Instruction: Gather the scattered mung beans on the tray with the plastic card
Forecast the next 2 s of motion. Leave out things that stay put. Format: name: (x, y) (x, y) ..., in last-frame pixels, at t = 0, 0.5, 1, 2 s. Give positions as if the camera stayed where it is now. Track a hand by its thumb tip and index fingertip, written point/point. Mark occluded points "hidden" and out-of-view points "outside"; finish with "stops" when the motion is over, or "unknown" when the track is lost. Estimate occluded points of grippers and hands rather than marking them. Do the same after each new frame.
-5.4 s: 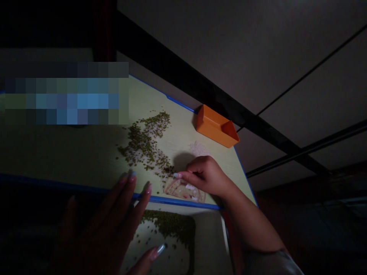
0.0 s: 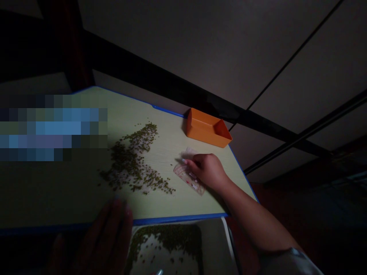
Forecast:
clear plastic protractor: (189, 177) (184, 166) (189, 180) (188, 191)
right hand: (185, 161)/(193, 171) (183, 154)/(190, 160) (177, 166)/(192, 173) (178, 173)/(188, 182)

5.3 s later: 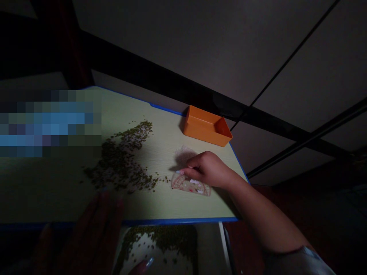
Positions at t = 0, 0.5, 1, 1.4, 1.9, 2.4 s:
clear plastic protractor: (191, 184) (190, 187) (191, 192) (185, 208) (182, 203) (160, 204)
right hand: (180, 173)/(193, 178) (178, 175)/(193, 181) (177, 183)/(196, 185) (169, 197)/(193, 194) (167, 192)/(189, 194) (149, 188)/(165, 196)

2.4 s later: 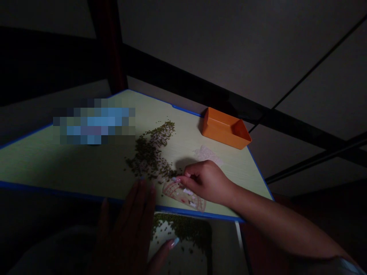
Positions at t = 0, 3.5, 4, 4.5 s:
clear plastic protractor: (185, 195) (212, 168) (207, 170) (199, 163)
right hand: (176, 180)/(189, 188) (211, 156)/(218, 163) (204, 155)/(212, 165) (197, 150)/(205, 157)

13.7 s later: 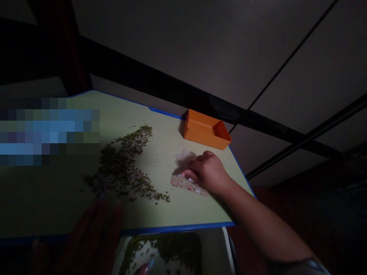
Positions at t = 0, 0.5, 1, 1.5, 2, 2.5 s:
clear plastic protractor: (189, 183) (195, 185) (198, 208) (195, 205) (191, 206) (191, 210)
right hand: (179, 175)/(190, 173) (186, 177)/(197, 179) (183, 203)/(204, 199) (182, 194)/(201, 197) (179, 192)/(195, 197) (178, 201)/(199, 203)

